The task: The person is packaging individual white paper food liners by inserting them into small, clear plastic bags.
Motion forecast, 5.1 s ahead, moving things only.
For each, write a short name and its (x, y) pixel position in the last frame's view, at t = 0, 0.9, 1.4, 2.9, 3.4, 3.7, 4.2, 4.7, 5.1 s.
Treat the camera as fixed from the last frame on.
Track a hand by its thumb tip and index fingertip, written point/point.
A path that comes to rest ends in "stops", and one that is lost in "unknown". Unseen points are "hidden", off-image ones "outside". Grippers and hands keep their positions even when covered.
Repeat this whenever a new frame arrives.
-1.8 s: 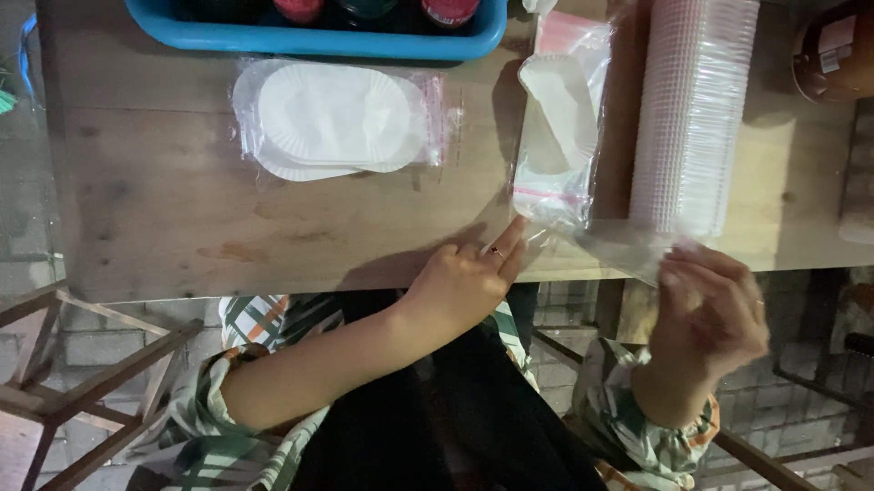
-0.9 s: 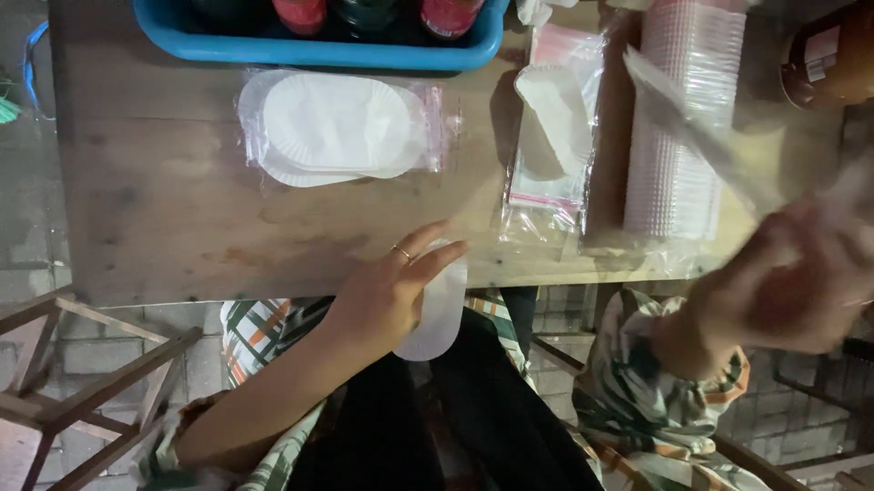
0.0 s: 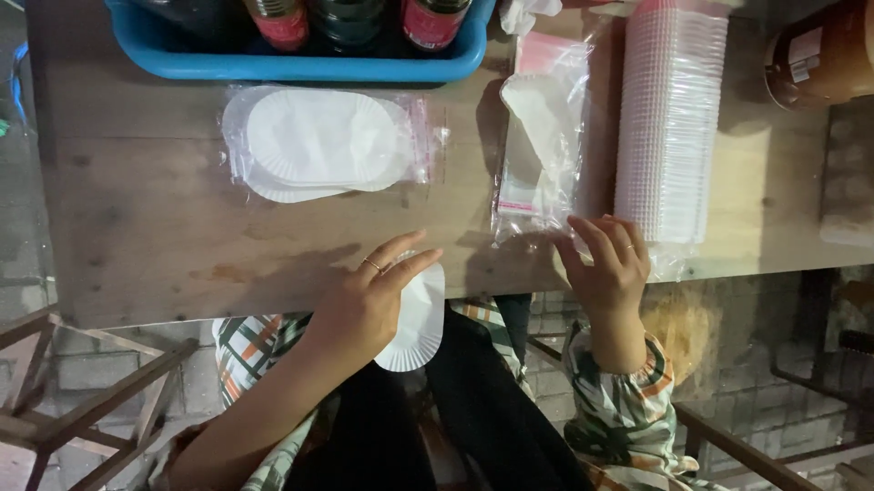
white oval paper liner: (414, 314) (406, 314) (401, 318) (396, 323) (390, 329) (382, 334) (368, 335) (276, 336) (290, 255)
small clear plastic bag: (557, 164) (570, 174) (547, 189) (549, 152) (552, 148) (601, 154) (410, 254) (344, 245) (353, 213)
left hand: (393, 281)/(439, 258) (387, 279)/(427, 257) (380, 283)/(425, 260) (373, 291)/(415, 267) (368, 295)/(410, 273) (362, 299)/(404, 274) (352, 302)/(338, 240) (249, 266)/(258, 258) (229, 204)/(252, 184)
right hand: (561, 228)/(568, 219) (619, 222)/(615, 221) (573, 254)/(579, 250) (536, 208)/(570, 176) (528, 197)/(549, 209) (594, 211)/(592, 210) (483, 282)/(483, 282) (390, 251)/(389, 227) (391, 265)/(392, 194)

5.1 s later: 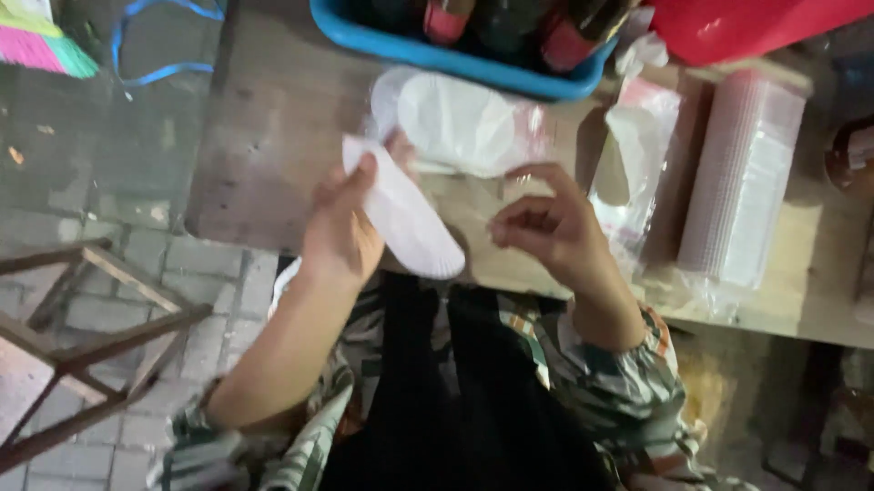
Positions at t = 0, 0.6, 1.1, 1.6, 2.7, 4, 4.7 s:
white oval paper liner: (403, 211) (366, 192) (407, 253) (523, 270) (549, 258) (539, 266) (511, 259)
small clear plastic bag: (457, 191) (445, 178) (439, 180) (404, 196) (391, 193) (375, 208) (364, 201)
left hand: (372, 153)/(387, 143) (323, 145)/(336, 132) (369, 224)/(362, 200) (475, 237)/(474, 209) (433, 207)/(449, 191) (439, 253)/(441, 223) (404, 261)/(427, 203)
right hand: (491, 239)/(508, 177) (511, 172)/(535, 127) (528, 184)/(544, 160) (545, 281)/(549, 271) (567, 267)/(574, 258) (564, 273)/(569, 261) (555, 252)/(563, 257)

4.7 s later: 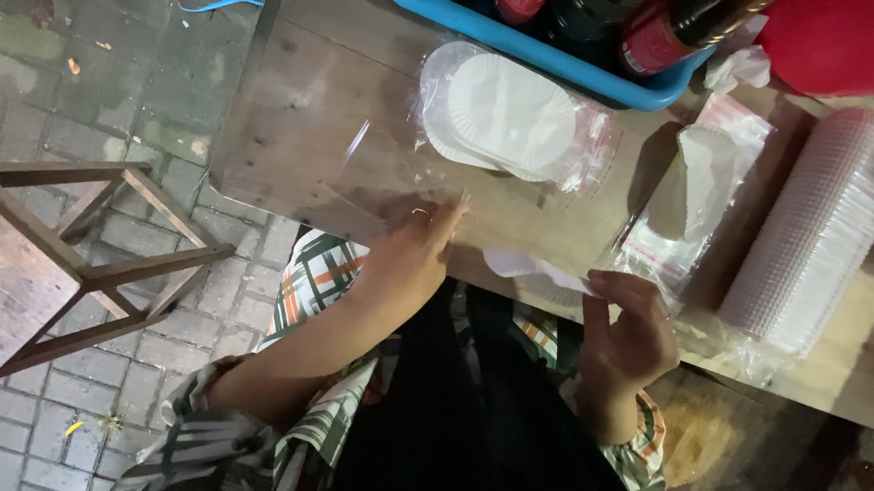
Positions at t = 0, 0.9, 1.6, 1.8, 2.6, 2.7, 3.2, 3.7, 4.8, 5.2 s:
white oval paper liner: (539, 276) (494, 272) (495, 273) (496, 272) (485, 270) (485, 274) (485, 272) (483, 268) (474, 263) (511, 292)
small clear plastic bag: (396, 184) (393, 185) (392, 193) (394, 194) (396, 187) (398, 184) (386, 186) (395, 194) (397, 205) (449, 230)
left hand: (427, 252)/(462, 198) (444, 243)/(469, 233) (444, 239)/(475, 211) (440, 241)/(473, 214) (447, 238)/(460, 227) (449, 233)/(458, 227) (444, 241)/(455, 233) (436, 243)/(453, 239) (442, 248)/(458, 252) (504, 293)/(515, 275)
right hand: (590, 278)/(598, 288) (508, 319)/(493, 298) (503, 299)/(482, 271) (509, 289)/(489, 260) (496, 301)/(477, 270) (491, 303)/(473, 276) (495, 308)/(473, 268) (484, 297)/(452, 257) (481, 305)/(460, 277) (532, 331)/(537, 330)

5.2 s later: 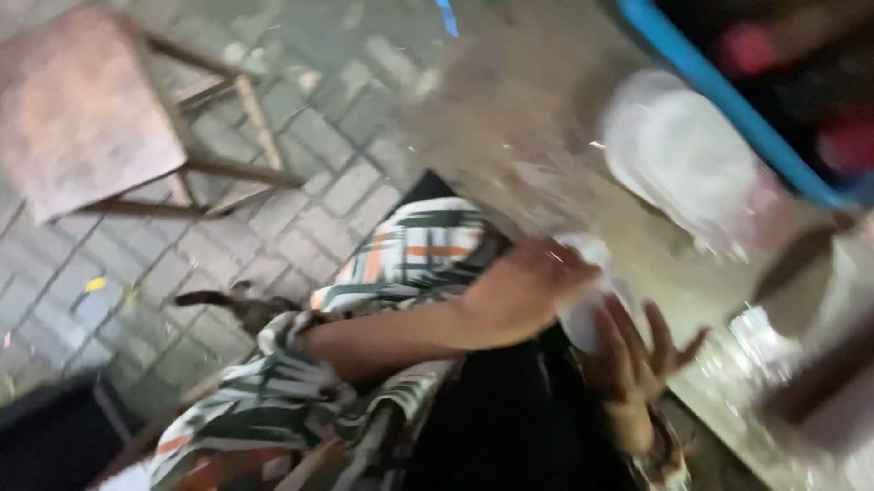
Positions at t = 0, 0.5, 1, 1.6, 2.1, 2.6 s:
white oval paper liner: (590, 289) (656, 394) (657, 416) (684, 426) (661, 398) (650, 385)
small clear plastic bag: (546, 211) (624, 286) (728, 385) (659, 321) (654, 304) (643, 293)
left hand: (579, 290)/(596, 274) (657, 429)/(691, 432) (682, 463)/(684, 460) (625, 359)/(629, 375) (626, 355)/(628, 367) (616, 364)/(614, 364)
right hand: (601, 334)/(612, 332) (639, 445)/(632, 442) (652, 446)/(652, 429) (677, 433)/(687, 432) (660, 401)/(671, 400) (648, 404)/(648, 379)

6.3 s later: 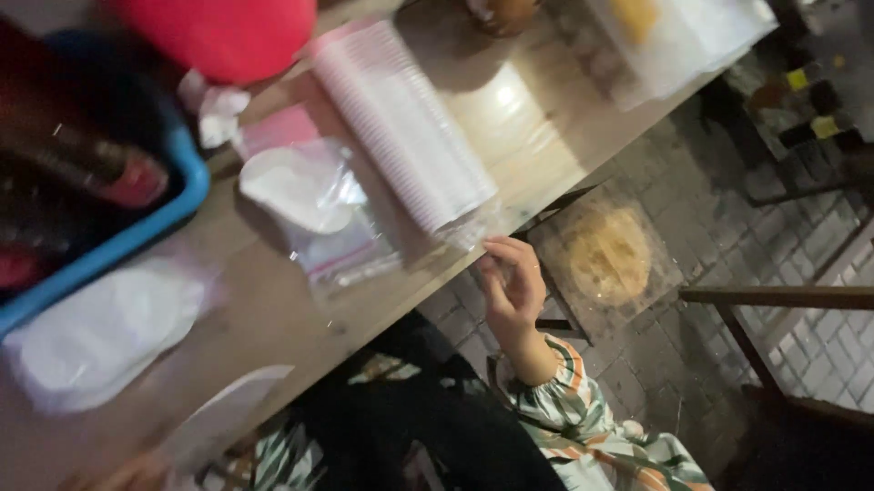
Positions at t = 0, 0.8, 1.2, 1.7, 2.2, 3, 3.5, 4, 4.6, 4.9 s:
white oval paper liner: (225, 416) (257, 396) (253, 390) (257, 393) (257, 400) (244, 411) (230, 381) (228, 405) (219, 423) (218, 424)
small clear plastic bag: (184, 443) (201, 431) (204, 420) (216, 419) (220, 419) (205, 427) (203, 375) (193, 394) (189, 414) (189, 409)
left hand: (166, 448)/(171, 452) (194, 418)/(206, 420) (190, 410)/(207, 409) (228, 424)/(223, 386) (216, 402)/(230, 393) (217, 380)/(210, 369) (251, 415)/(201, 409) (217, 438)/(225, 435) (221, 436)/(207, 418) (243, 430)/(215, 414)
right hand: (486, 260)/(484, 248) (298, 360)/(295, 342) (294, 358)/(293, 342) (288, 369)/(280, 359) (293, 353)/(293, 339) (274, 373)/(267, 361) (284, 381)/(284, 359) (280, 406)/(277, 383) (268, 424)/(249, 419) (261, 430)/(243, 424)

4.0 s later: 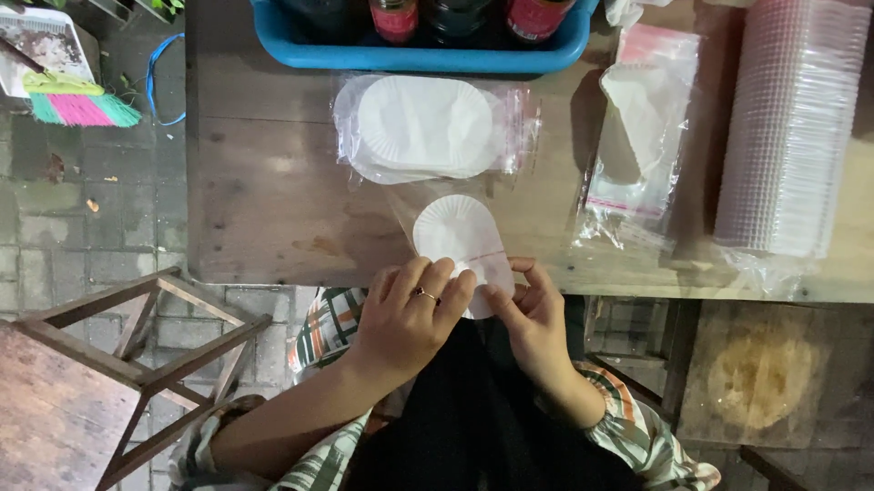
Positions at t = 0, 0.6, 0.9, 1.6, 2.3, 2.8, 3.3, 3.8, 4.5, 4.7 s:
white oval paper liner: (463, 255) (452, 264) (452, 264) (460, 288) (498, 308) (490, 306) (492, 297) (510, 283) stops
small clear plastic bag: (444, 225) (438, 239) (440, 235) (428, 259) (467, 268) (438, 265) (440, 246) (472, 244) (492, 239) (474, 240)
left hand: (458, 277)/(464, 279) (454, 276)/(462, 256) (472, 285)/(467, 256) (477, 286)/(486, 280) (532, 313)/(544, 309) (537, 326)/(543, 327) (536, 321)/(547, 327) (542, 318)/(544, 321) (507, 308)/(494, 313) (524, 313)/(509, 308)
right hand: (487, 286)/(493, 266) (478, 294)/(467, 278) (474, 295)/(464, 279) (491, 292)/(489, 294) (532, 327)/(526, 341) (530, 328)/(533, 347) (531, 319)/(536, 346) (527, 308)/(536, 333) (530, 296)/(535, 327) (518, 294)/(525, 325)

